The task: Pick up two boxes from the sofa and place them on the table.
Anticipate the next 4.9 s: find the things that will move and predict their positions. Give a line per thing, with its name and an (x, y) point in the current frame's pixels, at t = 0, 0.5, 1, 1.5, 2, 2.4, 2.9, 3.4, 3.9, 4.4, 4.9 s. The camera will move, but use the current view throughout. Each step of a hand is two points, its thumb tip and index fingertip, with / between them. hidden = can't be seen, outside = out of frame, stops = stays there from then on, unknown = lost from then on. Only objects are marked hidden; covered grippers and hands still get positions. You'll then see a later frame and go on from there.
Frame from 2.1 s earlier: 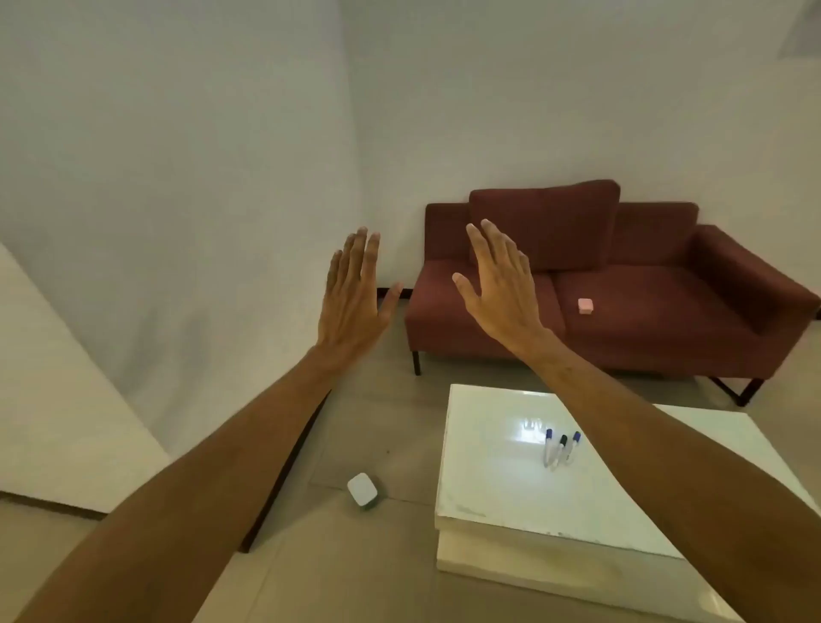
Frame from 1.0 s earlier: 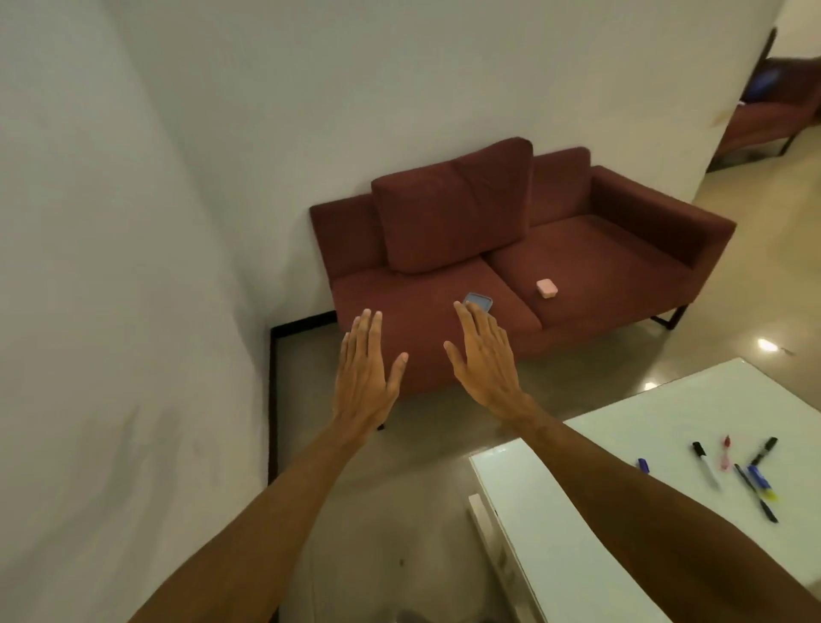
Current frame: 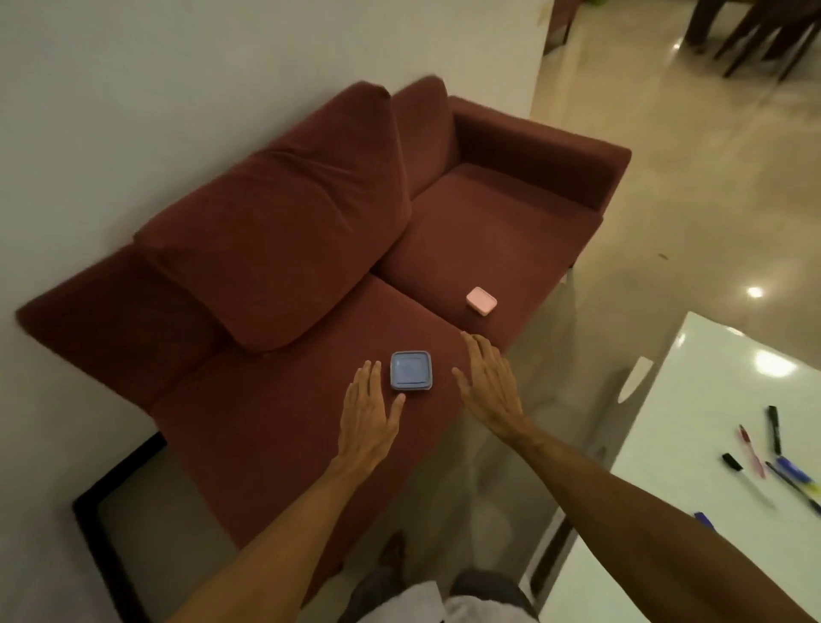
square box with blue-gray lid: (410, 370) (410, 370) (410, 370) (420, 354) (464, 307) (530, 315) (620, 398) (652, 503) (651, 557) (674, 593) (674, 592)
small box with pink lid: (481, 301) (481, 301) (481, 301) (475, 299) (515, 292) (599, 331) (697, 460) (711, 597) outside outside outside
left hand: (400, 392)/(373, 360) (413, 346)/(389, 331) (418, 358)/(381, 359) (422, 352)/(406, 357) (462, 309)/(452, 307) (528, 315)/(520, 311) (619, 394)/(606, 386) (649, 498)/(643, 489) (654, 551)/(652, 542) (680, 587)/(679, 569) (674, 582)/(673, 555)
right hand: (456, 368)/(469, 333) (464, 309)/(471, 288) (475, 302)/(483, 281) (476, 309)/(479, 283) (511, 300)/(526, 281) (584, 335)/(615, 322) (673, 455)/(723, 462) (687, 574)/(735, 613) outside outside outside

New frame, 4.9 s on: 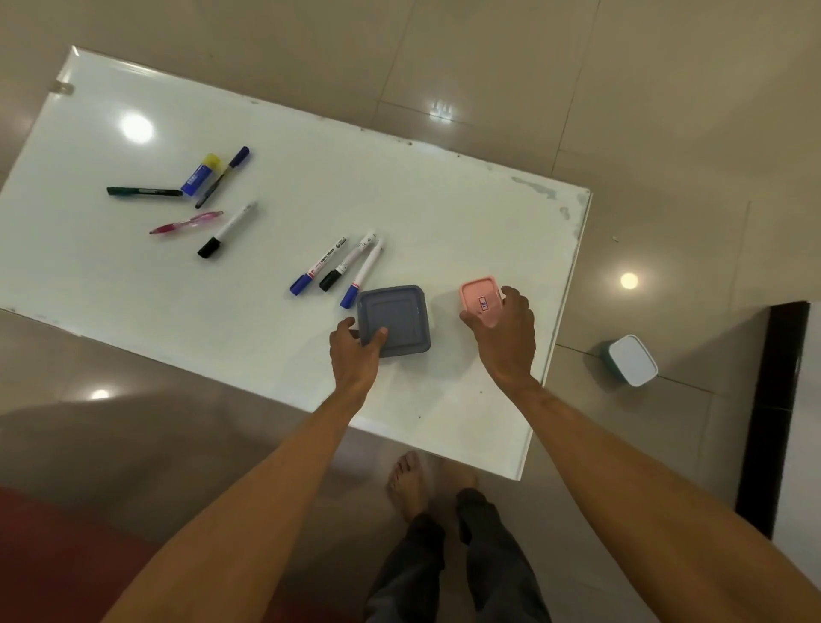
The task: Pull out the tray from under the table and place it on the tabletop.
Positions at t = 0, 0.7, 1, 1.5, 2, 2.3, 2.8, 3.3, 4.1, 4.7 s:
gray perforated tray: (387, 389) (387, 389) (387, 389) (387, 389) (387, 389) (387, 389) (396, 387) (381, 418) (302, 556) (281, 502)
pink divided pen holder: hidden hidden hidden hidden hidden hidden hidden (427, 409) (368, 530) (354, 473)
left hand: (383, 328)/(353, 320) (360, 417)/(328, 393) (367, 508)/(333, 477) (384, 535)/(366, 515) (382, 479)/(369, 465) (373, 427)/(357, 416) (374, 392)/(345, 384) (354, 434)/(330, 423) (260, 620)/(229, 596) (239, 574)/(209, 550)
right hand: (463, 313)/(503, 293) (453, 396)/(482, 363) (464, 490)/(477, 446) (461, 543)/(463, 529) (454, 476)/(454, 465) (447, 424)/(453, 426) (446, 405)/(450, 401) (445, 436)/(448, 421) (400, 604)/(393, 582) (391, 555)/(385, 533)

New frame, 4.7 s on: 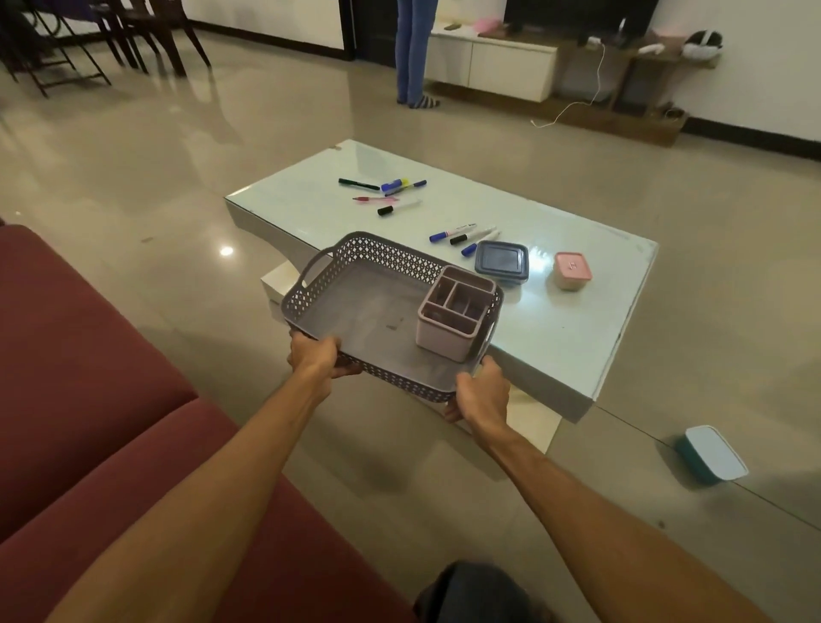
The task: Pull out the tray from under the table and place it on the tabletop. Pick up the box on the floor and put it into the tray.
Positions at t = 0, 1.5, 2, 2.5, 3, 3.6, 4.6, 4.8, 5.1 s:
gray perforated tray: (391, 315) (451, 244) stops
pink divided pen holder: (455, 313) (502, 241) stops
teal box with white lid: (711, 455) (711, 455) (711, 455) (711, 455) (704, 448) (707, 426) (564, 244) (506, 225) (454, 213)
left hand: (338, 349)/(322, 329) (423, 265)/(399, 276) (632, 254)/(623, 254) (784, 320)/(756, 306) (713, 412)/(697, 391) (700, 412)/(680, 385) (520, 225)/(502, 207) (462, 216)/(452, 197) (414, 203)/(406, 187)
right hand: (469, 383)/(467, 370) (515, 275)/(533, 279) (675, 272)/(681, 270) outside (731, 444)/(748, 428) (711, 416)/(753, 403) (549, 223)/(608, 201) (493, 208)/(544, 182) (439, 193)/(484, 176)

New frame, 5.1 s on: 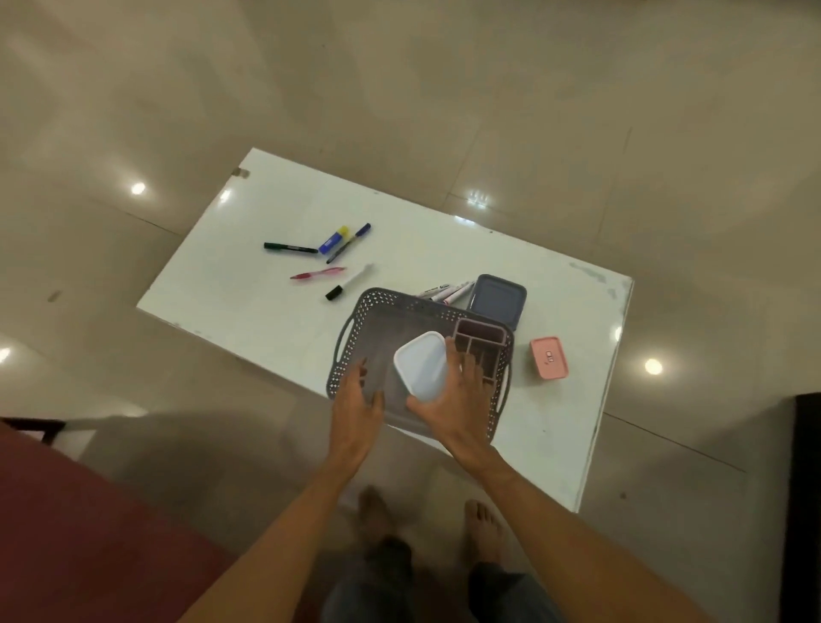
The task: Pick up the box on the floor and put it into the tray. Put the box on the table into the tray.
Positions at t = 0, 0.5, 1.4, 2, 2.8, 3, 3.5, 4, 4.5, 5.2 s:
square box with blue-gray lid: (496, 301) (496, 301) (496, 301) (496, 301) (496, 301) (497, 301) (495, 281) (414, 321) (396, 395) (405, 386)
teal box with white lid: (422, 365) (387, 332) (380, 324) stops
left hand: (379, 391)/(363, 358) (335, 342)/(331, 314) (340, 331)/(338, 304) (358, 334)/(358, 308) (457, 301)/(459, 282) (475, 292)/(471, 280) (472, 269)/(469, 260) (384, 314)/(388, 302) (368, 389)/(373, 372) (373, 398)/(384, 380)
right hand: (407, 402)/(451, 341) (352, 342)/(410, 319) (361, 329)/(403, 314) (398, 336)/(433, 319) (519, 305)/(534, 301) (519, 302)/(532, 299) (524, 283)/(531, 273) (444, 322)/(451, 306) (422, 402)/(432, 390) (413, 413)/(432, 396)

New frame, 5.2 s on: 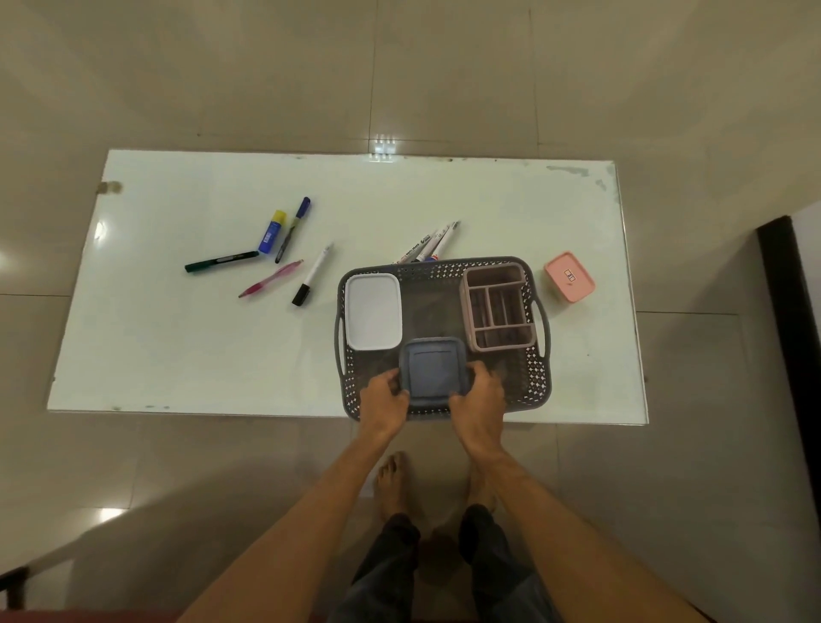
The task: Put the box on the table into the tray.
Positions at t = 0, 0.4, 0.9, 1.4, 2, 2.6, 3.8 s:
square box with blue-gray lid: (434, 369) (433, 345) (433, 312) (431, 303) stops
small box with pink lid: (570, 277) (570, 277) (570, 277) (570, 277) (570, 277) (562, 277) (480, 383)
left hand: (403, 396)/(405, 371) (408, 391)/(406, 380) (412, 383)/(403, 356) (426, 377)/(418, 355) (511, 309)/(519, 289) (496, 292)/(513, 272) (460, 390)/(455, 377)
right hand: (455, 395)/(467, 367) (458, 384)/(466, 378) (438, 375)/(450, 353) (455, 376)/(455, 358) (580, 314)/(586, 293) (562, 302)/(583, 275) (487, 409)/(495, 364)

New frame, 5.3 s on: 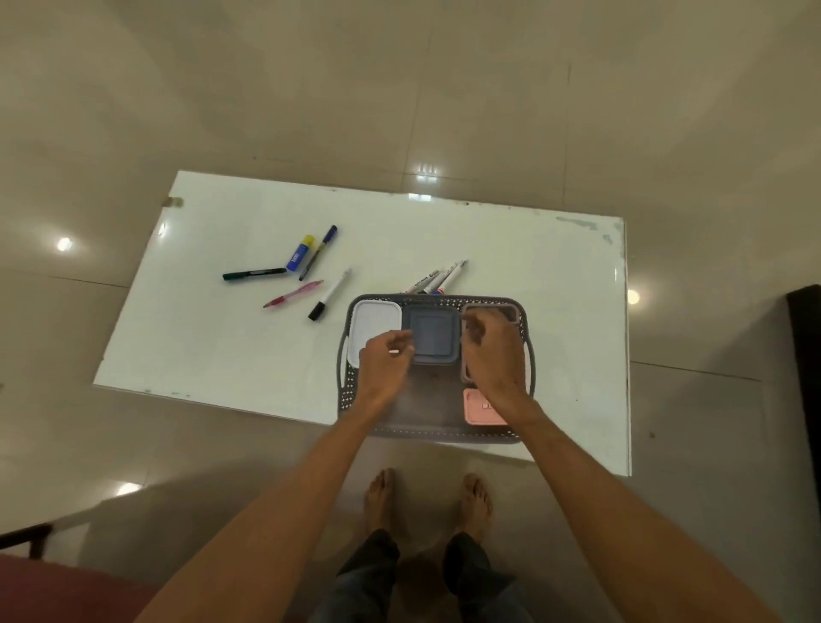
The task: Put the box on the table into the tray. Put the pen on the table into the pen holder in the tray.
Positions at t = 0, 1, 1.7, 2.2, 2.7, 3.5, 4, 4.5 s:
bunch of three white markers with blue and black caps: (439, 279) (418, 289) (419, 268) (464, 227) (520, 283) (516, 327) (488, 344) (505, 338)
left hand: (410, 349)/(411, 337) (386, 264)/(393, 259) (379, 256)/(384, 249) (395, 254)/(399, 244) (454, 298)/(456, 290) (458, 327)/(461, 315) stops
right hand: (470, 332)/(462, 316) (437, 287)/(415, 277) (434, 276)/(429, 271) (456, 228)/(452, 221) (511, 279)/(512, 266) (502, 332)/(500, 315) (480, 357)/(470, 337) (490, 352)/(484, 344)

